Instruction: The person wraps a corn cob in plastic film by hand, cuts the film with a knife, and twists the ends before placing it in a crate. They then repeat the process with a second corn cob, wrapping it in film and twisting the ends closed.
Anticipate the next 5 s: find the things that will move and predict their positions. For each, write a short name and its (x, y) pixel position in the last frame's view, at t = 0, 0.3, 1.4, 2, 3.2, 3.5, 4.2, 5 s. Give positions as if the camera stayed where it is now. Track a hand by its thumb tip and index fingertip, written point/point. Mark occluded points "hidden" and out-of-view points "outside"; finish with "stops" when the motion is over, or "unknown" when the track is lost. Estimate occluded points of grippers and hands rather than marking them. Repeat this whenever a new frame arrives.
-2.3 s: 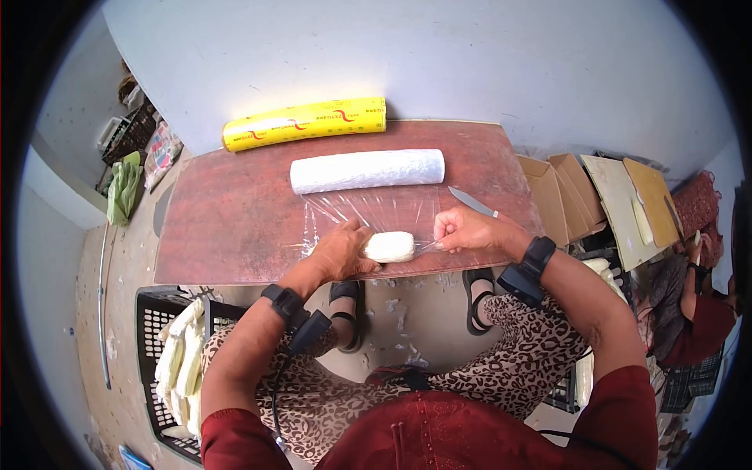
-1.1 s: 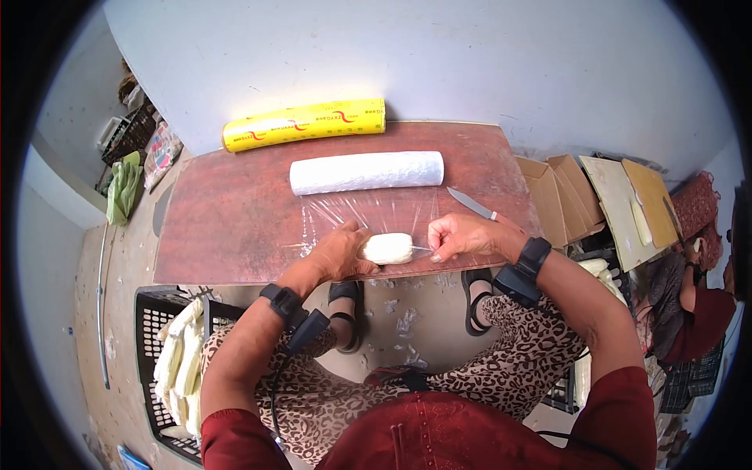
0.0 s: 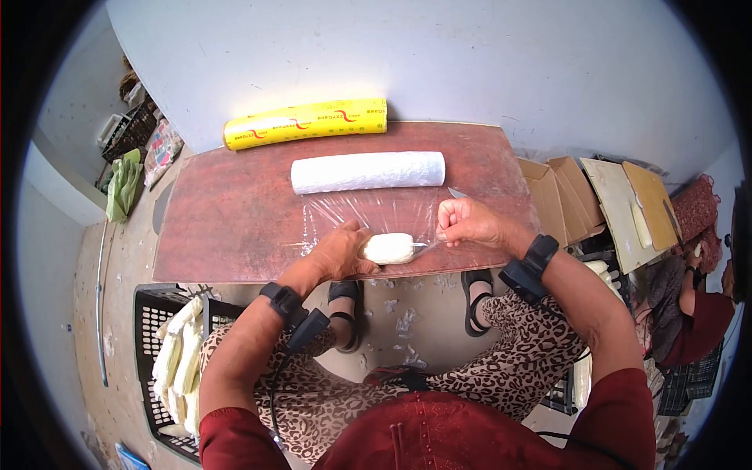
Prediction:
left hand: (373, 272)/(368, 242) (373, 272)/(368, 241) (372, 271)/(369, 242) (372, 271)/(369, 242) (370, 270)/(371, 232) (368, 270)/(373, 234) (370, 270)/(371, 234) (305, 262)/(302, 238)
right hand: (439, 238)/(446, 231) (452, 242)/(456, 233) (449, 263)/(451, 255) (467, 255)/(471, 247) (429, 232)/(434, 232) (435, 235)/(437, 233) (397, 265)/(394, 240) (395, 257)/(395, 236)

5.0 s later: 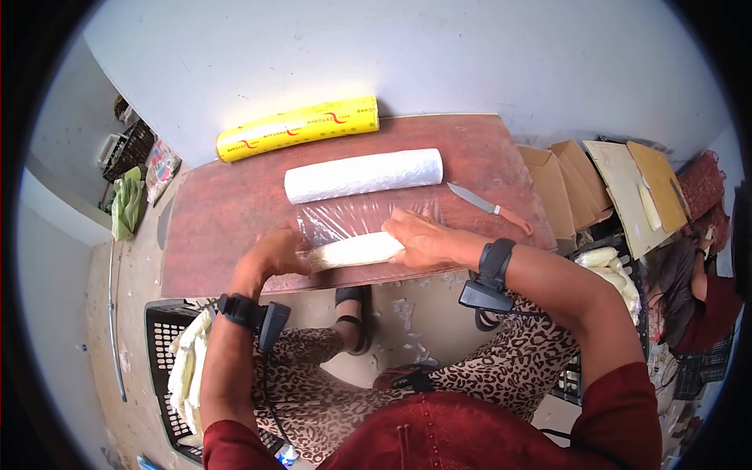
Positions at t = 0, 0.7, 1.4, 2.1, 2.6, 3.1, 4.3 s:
knife with orange handle: (491, 208) (491, 208) (491, 208) (491, 208) (491, 208) (481, 204) (398, 186)
left hand: (304, 271)/(300, 247) (362, 267)/(351, 230) (345, 272)/(328, 245) (279, 257)/(278, 238) (373, 269)/(367, 229) (368, 265)/(364, 223) (333, 262)/(329, 239)
right hand: (394, 260)/(393, 238) (397, 257)/(391, 227) (394, 269)/(393, 232) (392, 263)/(394, 228) (393, 259)/(397, 229) (465, 224)/(473, 212) (422, 189)/(427, 182)

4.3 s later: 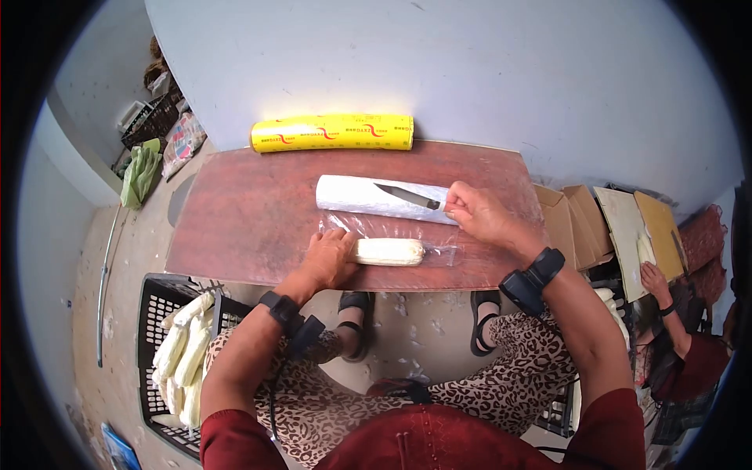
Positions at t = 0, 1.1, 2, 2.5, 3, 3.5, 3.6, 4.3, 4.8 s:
knife with orange handle: (430, 203) (360, 223) (410, 227) (533, 249) (503, 240) stops
left hand: (353, 266)/(352, 243) (318, 227)/(309, 227) (321, 225)/(305, 229) (318, 228)/(306, 228) (391, 268)/(385, 239) (383, 272)/(389, 238) (381, 271)/(385, 238) (387, 277)/(378, 239) (398, 279)/(391, 249)
right hand: (451, 210)/(456, 204) (384, 226)/(378, 221) (435, 233)/(427, 228) (554, 251)/(549, 249) (511, 253)/(515, 249) (417, 271)/(411, 237) (415, 270)/(412, 242) (411, 272)/(416, 251) (406, 225)/(407, 194)

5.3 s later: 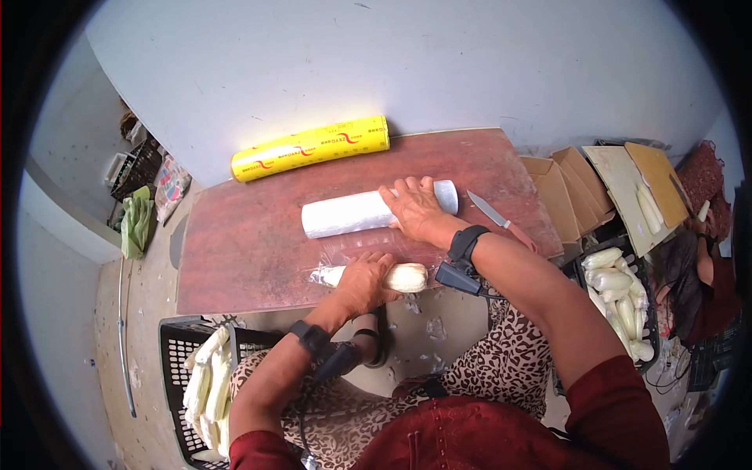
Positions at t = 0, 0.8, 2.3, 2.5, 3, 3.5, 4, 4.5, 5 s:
pale husked corn cob: (374, 277) (401, 324) (360, 302) (356, 301) (366, 303) stops
left hand: (396, 297)/(391, 266) (424, 312)/(420, 318) (373, 310)/(388, 289) (376, 306)/(385, 286) (392, 307)/(398, 284) (387, 308)/(387, 283) (387, 311)/(389, 285) (386, 305)/(388, 278) (391, 315)/(392, 284)
right hand: (394, 224)/(385, 191) (394, 218)/(386, 188) (473, 185)/(462, 184) (438, 218)/(429, 199) (443, 220)/(445, 225) (445, 220)/(452, 231) (453, 216)/(456, 220) (443, 221)/(445, 225) (435, 210)/(432, 224)

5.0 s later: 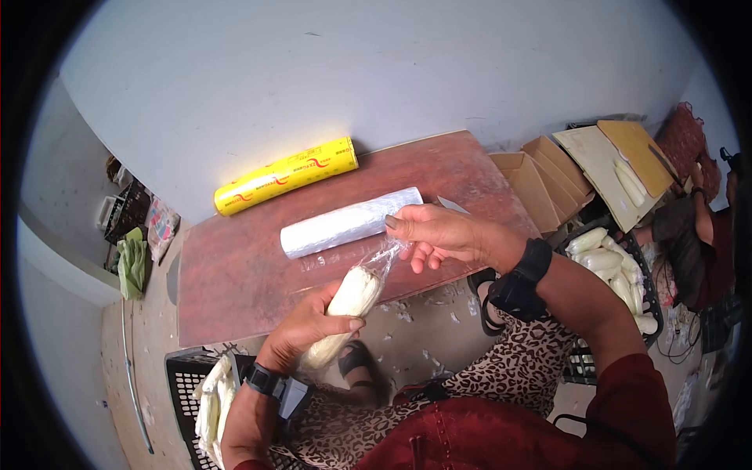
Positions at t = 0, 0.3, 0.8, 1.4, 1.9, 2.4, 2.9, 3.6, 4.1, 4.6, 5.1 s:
pale husked corn cob: (342, 316) (344, 317) (348, 313) (343, 314) (347, 302) (350, 305) (354, 315) (353, 321) (361, 320) stops
left hand: (362, 325)/(363, 296) (361, 325)/(364, 299) (345, 302)/(364, 279) (358, 320)/(359, 292) (368, 319)/(357, 281) (365, 321)/(362, 289) (361, 312)/(371, 285) (367, 322)/(372, 300) (371, 319)/(378, 286) (377, 324)/(380, 295) (375, 317)/(380, 288)
right hand: (387, 223)/(393, 236) (392, 250)/(395, 248) (395, 241)/(393, 236) (400, 235)/(392, 229) (386, 225)/(392, 246) (392, 249)/(385, 244) (389, 241)/(385, 240) (385, 243)/(382, 239) (390, 245)/(385, 242) stops

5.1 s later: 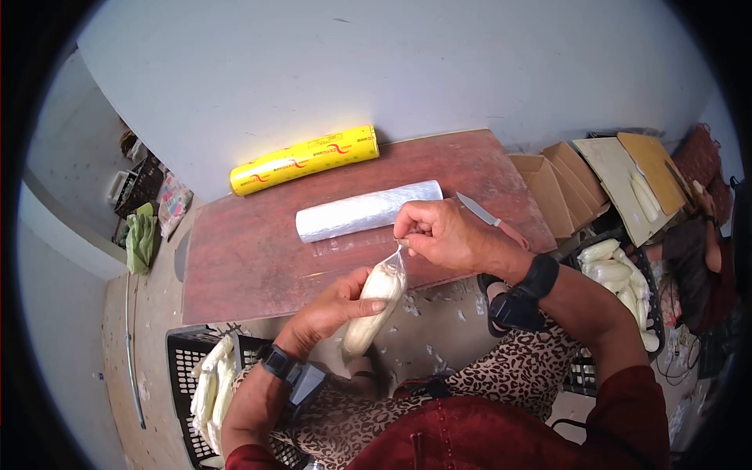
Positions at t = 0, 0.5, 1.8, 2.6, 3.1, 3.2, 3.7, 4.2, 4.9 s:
left hand: (387, 307)/(394, 278) (385, 310)/(392, 292) (381, 290)/(387, 266) (388, 303)/(394, 280) (383, 291)/(390, 271) (383, 292)/(390, 272) (388, 289)/(389, 277) stops

